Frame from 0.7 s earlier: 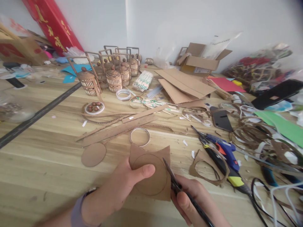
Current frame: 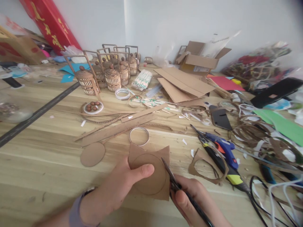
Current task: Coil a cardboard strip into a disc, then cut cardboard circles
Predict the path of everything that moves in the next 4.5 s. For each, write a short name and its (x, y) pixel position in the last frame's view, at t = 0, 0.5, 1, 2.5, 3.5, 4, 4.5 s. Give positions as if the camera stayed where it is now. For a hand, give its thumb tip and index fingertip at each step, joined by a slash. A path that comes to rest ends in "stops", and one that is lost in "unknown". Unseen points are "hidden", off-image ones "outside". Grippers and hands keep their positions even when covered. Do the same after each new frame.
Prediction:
left hand: (159, 159)/(160, 140) (161, 159)/(161, 141) (161, 159)/(160, 139) (158, 163)/(157, 140) (158, 165)/(156, 148) (160, 166)/(156, 146) (159, 166)/(155, 149)

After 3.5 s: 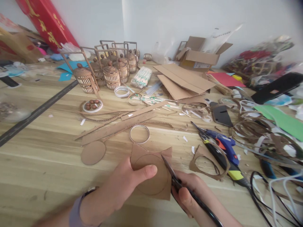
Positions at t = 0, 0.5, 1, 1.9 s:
right hand: (180, 191)/(175, 202) (177, 187)/(177, 204) stops

